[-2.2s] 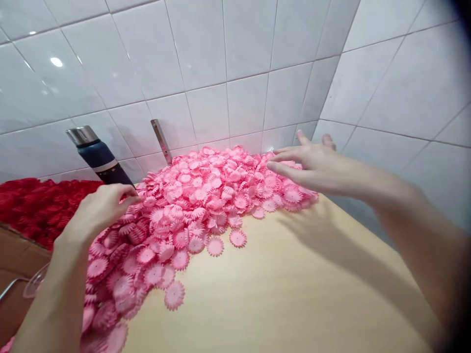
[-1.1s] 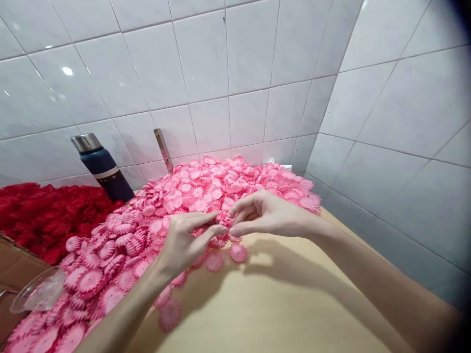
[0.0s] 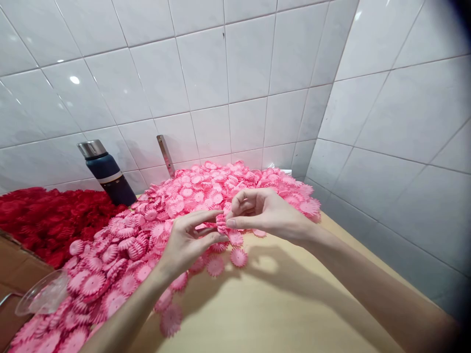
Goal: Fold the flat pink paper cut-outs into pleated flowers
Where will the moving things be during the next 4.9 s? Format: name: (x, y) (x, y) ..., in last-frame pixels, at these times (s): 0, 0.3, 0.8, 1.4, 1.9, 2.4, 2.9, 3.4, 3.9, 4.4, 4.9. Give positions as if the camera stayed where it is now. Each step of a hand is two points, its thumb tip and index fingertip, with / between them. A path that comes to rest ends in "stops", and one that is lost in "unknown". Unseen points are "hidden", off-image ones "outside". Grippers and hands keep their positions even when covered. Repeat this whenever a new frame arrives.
pink paper cut-out stack: (222, 224) (223, 224) (223, 220) (221, 224) (198, 216) (237, 236) (234, 238) (216, 234) (205, 207) (231, 237) (230, 240)
left hand: (226, 236)/(225, 214) (228, 237)/(227, 216) (225, 230)/(221, 213) (223, 228)/(217, 211) (201, 209)/(196, 216) (240, 247)/(234, 259) (235, 241)/(234, 249) (215, 231)/(214, 242) (203, 216)/(203, 216) (235, 242)/(230, 253) (237, 245)/(233, 259)
right hand: (228, 228)/(233, 219) (229, 227)/(233, 220) (235, 221)/(237, 214) (225, 228)/(229, 229) (249, 205)/(253, 210) (243, 232)/(251, 239) (241, 237)/(247, 245) (262, 205)/(267, 209) (247, 220)/(255, 227) (231, 236)/(235, 244) (230, 241)/(234, 250)

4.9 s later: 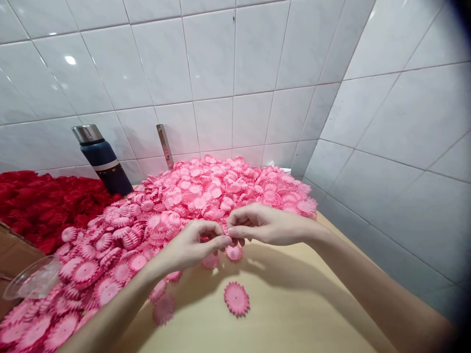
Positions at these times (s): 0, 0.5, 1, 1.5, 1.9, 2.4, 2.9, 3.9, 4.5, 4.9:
pink paper cut-out stack: (227, 233) (228, 242) (230, 240) (222, 248) (231, 261) (229, 251) (225, 245) (226, 246) (221, 235) (225, 237)
left hand: (234, 239)/(228, 252) (236, 247)/(229, 260) (232, 248)/(229, 258) (211, 250)/(208, 257) (219, 266)/(219, 277) (240, 263)/(233, 258) (232, 232)/(212, 254) (238, 244)/(226, 255) (228, 226)/(217, 250) (233, 236)/(215, 253)
right hand: (228, 234)/(231, 244) (232, 250)/(234, 248) (237, 242)/(239, 247) (259, 210)/(260, 214) (258, 263)/(261, 258) (236, 253)/(246, 260) (235, 252)/(237, 253) (243, 191)/(244, 184) (227, 237)/(224, 240) (228, 241)/(224, 245)

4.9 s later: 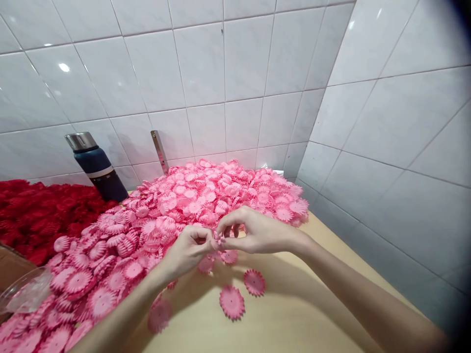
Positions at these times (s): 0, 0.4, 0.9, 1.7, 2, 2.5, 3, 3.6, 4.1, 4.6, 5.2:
pink pleated paper cut-out: (254, 283) (254, 283) (254, 283) (256, 284) (237, 275) (209, 299) (200, 308) (204, 288) (203, 304) (205, 292) (213, 299)
left hand: (226, 240)/(210, 257) (227, 238)/(213, 252) (219, 227)/(206, 250) (172, 195)/(161, 179) (220, 233)/(218, 236) (222, 290)/(212, 318) (207, 285)/(203, 321) (209, 276)/(201, 304) (218, 294)/(214, 297) (214, 287)/(212, 306) (218, 288)/(213, 316)
right hand: (222, 245)/(217, 249) (233, 198)/(235, 185) (219, 238)/(223, 242) (260, 291)/(264, 275) (247, 270)/(250, 266) (225, 292)/(231, 294) (210, 314)/(211, 299) (214, 261)/(216, 267) (232, 206)/(234, 212) (223, 262)/(226, 274) (224, 286)/(225, 284)

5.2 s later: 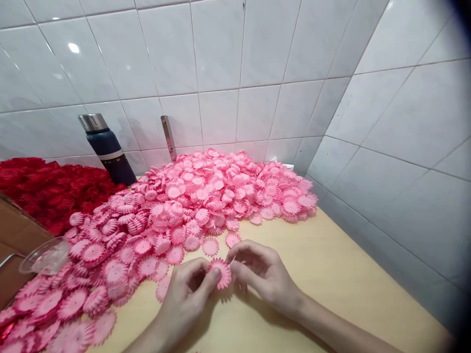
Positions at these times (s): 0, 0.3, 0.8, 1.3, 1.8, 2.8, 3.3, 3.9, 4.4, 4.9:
pink pleated paper cut-out: (220, 274) (221, 279) (218, 281) (219, 283) (200, 259) (205, 263) (209, 266) (211, 266) (213, 274) (210, 267)
left hand: (222, 267)/(217, 291) (225, 271)/(222, 290) (222, 272)/(221, 293) (225, 272)/(222, 293) (206, 254)/(203, 269) (211, 257)/(206, 270) (210, 263)/(208, 267) (212, 263)/(211, 277) (212, 267)/(207, 292) (216, 266)/(215, 279)
right hand: (229, 266)/(229, 264) (223, 280)/(222, 272) (221, 293)/(220, 279) (220, 286)/(215, 285) outside (429, 214)/(430, 224) (381, 199)/(371, 194) (366, 193)/(341, 211) (205, 288)/(206, 275) (215, 269)/(213, 263)

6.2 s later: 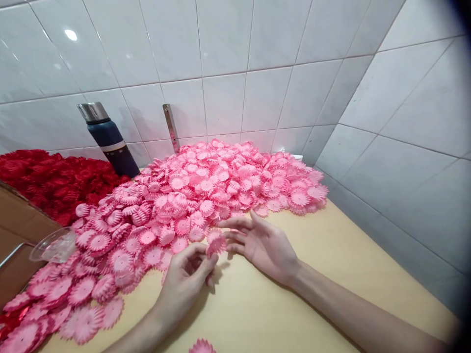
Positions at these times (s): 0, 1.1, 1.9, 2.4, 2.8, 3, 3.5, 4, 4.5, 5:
pink pleated paper cut-out: (216, 244) (221, 258) (218, 253) (217, 258) (215, 263) (213, 262) (211, 264) (216, 251) (224, 242) (224, 236)
left hand: (220, 253)/(216, 263) (229, 270)/(221, 280) (215, 256)/(208, 251) (220, 255)/(218, 249) (222, 261)/(217, 247) (220, 256)/(215, 249) (219, 255)/(212, 250) (221, 259)/(210, 246) (220, 258)/(212, 248) (190, 236)/(166, 211)
right hand: (248, 212)/(229, 225) (218, 266)/(222, 268) (221, 255)/(222, 267) (220, 256)/(221, 248) (219, 258)/(221, 256) (218, 261)/(218, 256) (215, 267)/(210, 264) (219, 255)/(221, 258) (229, 234)/(230, 244) (229, 231)/(230, 240)

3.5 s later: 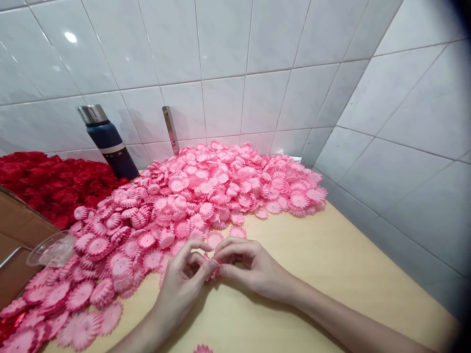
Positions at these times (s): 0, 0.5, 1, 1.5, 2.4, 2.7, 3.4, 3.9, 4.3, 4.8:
pink pleated paper cut-out: (211, 268) (217, 255) (225, 245) (225, 239) (209, 254) (211, 260) (214, 268) stops
left hand: (219, 258)/(212, 254) (222, 263)/(211, 250) (221, 261)/(212, 251) (190, 240)/(166, 214) (216, 257)/(208, 245) (217, 256)/(208, 247) (216, 258)/(205, 240) (216, 259)/(210, 253) (222, 270)/(211, 251) (221, 265)/(215, 253)
right hand: (215, 271)/(211, 268) (219, 258)/(221, 261) (229, 237)/(230, 247) (229, 234)/(230, 243) (221, 260)/(218, 260) (220, 258)/(219, 258) (219, 263)/(220, 259) (213, 282)/(216, 265) (217, 262)/(218, 267) (246, 218)/(245, 226)

